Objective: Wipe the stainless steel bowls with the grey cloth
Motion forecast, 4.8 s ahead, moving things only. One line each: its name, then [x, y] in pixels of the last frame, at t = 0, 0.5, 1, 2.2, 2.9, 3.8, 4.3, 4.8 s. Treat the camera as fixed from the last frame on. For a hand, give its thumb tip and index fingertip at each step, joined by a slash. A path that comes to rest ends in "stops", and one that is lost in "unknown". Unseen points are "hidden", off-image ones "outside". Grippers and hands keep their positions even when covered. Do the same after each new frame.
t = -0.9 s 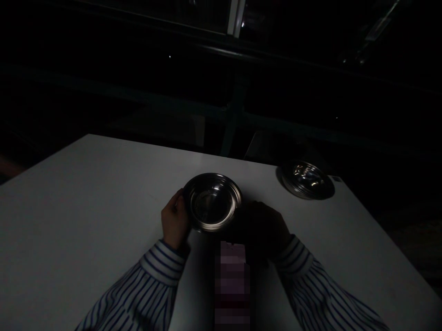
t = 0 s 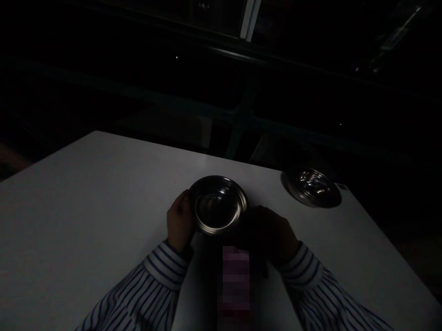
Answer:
grey cloth: [251, 226] [251, 218] [241, 191] [248, 197] [241, 186] [231, 179] [196, 185] [233, 178]
left hand: [189, 197]/[189, 192] [189, 197]/[188, 192] [188, 197]/[191, 192] [189, 197]/[194, 191] [188, 198]/[191, 193] [189, 198]/[194, 192] [189, 198]/[195, 195] [209, 211]/[205, 192]
right hand: [248, 222]/[243, 218] [247, 209]/[245, 209] [242, 187]/[242, 191] [243, 190]/[243, 194] [238, 186]/[238, 188] [228, 179]/[228, 182] [194, 188]/[192, 191] [232, 180]/[229, 181]

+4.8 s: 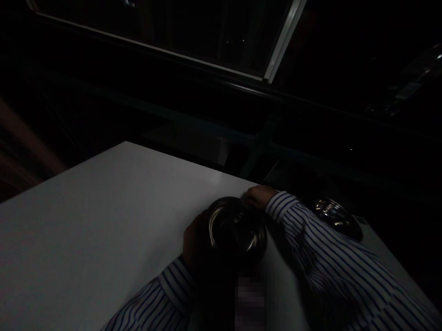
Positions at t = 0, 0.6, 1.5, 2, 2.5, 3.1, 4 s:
stainless steel bowl: [236, 229] [230, 228] [234, 230] [234, 228] [235, 230] [234, 229] [228, 237]
grey cloth: [248, 199] [220, 197] [270, 253] hidden hidden [246, 201] [219, 202]
left hand: [228, 232]/[225, 212] [207, 216]/[211, 212] [207, 218]/[206, 212] [207, 218]/[207, 213] [207, 219]/[207, 214] [206, 218]/[208, 212] [202, 216]/[209, 227]
right hand: [247, 201]/[244, 201] [220, 200]/[217, 201] [261, 254]/[260, 252] [216, 259]/[215, 246] unknown

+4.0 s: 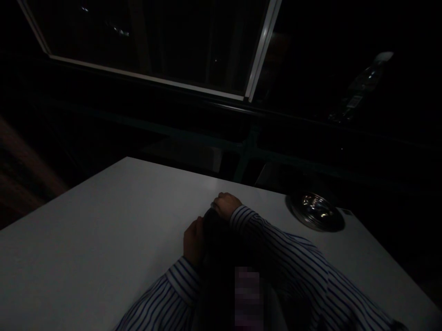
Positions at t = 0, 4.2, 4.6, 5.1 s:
grey cloth: [216, 204] [203, 225] [202, 219] [222, 200]
right hand: [214, 207]/[215, 207] [201, 224]/[203, 223] [200, 217]/[201, 216] [218, 202]/[222, 199]

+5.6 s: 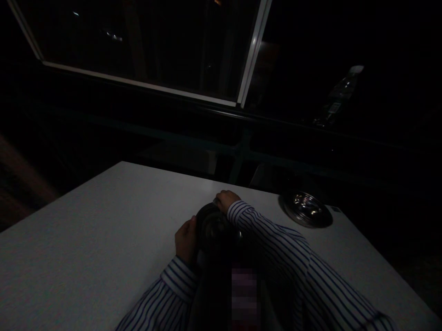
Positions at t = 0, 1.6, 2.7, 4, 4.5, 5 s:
stainless steel bowl: [219, 229] [221, 227] [219, 232] [219, 222] [222, 215] [225, 211]
grey cloth: [218, 201] hidden [199, 207] [268, 228] [278, 236] [279, 229]
left hand: [196, 217]/[202, 223] [197, 221]/[199, 216] [197, 219]/[200, 218] [202, 231]/[197, 223] [207, 222]/[200, 215] [246, 221]/[242, 220]

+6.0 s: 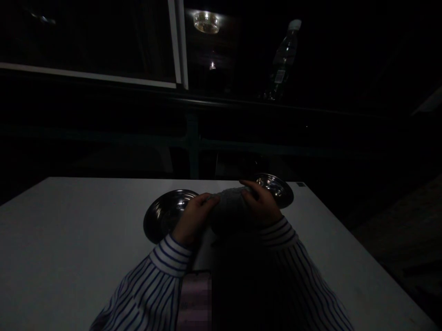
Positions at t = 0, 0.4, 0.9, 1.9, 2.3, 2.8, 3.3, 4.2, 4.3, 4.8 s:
grey cloth: [231, 210] [225, 202] [223, 197] [247, 201] [247, 195] [233, 201] [225, 204] [226, 211] [227, 210] [233, 205]
right hand: [242, 191]/[236, 182] [232, 202]/[228, 190] [224, 208]/[218, 200] [261, 183]/[256, 182] [265, 178]/[262, 178] [259, 181]/[264, 169] [226, 209]/[224, 208] [259, 193]/[252, 184] [263, 192]/[254, 184] [277, 188]/[272, 184]

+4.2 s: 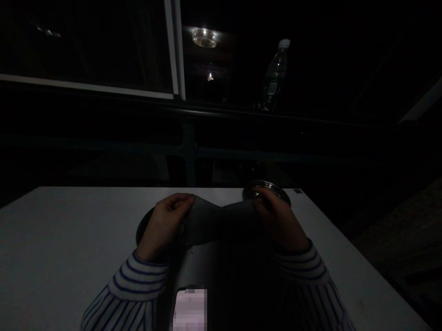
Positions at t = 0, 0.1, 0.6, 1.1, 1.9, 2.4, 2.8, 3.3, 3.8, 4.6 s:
grey cloth: [222, 222] [223, 220] [230, 215] [236, 226] [236, 232] [224, 226] [223, 228] [226, 223] [219, 224] [230, 211]
left hand: [198, 199]/[196, 200] [196, 197]/[191, 195] [192, 199]/[190, 196] [196, 215]/[200, 211] [225, 235]/[230, 235] [222, 218]/[220, 215] [218, 226]/[223, 215] [211, 225]/[215, 221] [217, 212]/[219, 210] unknown
right hand: [255, 202]/[249, 192] [259, 201]/[251, 193] [273, 196]/[268, 192] [278, 191]/[273, 189] [257, 197]/[254, 185] [224, 228]/[219, 221] [234, 222]/[225, 221] [240, 211]/[233, 202] [231, 206]/[231, 189] [242, 195]/[238, 202]

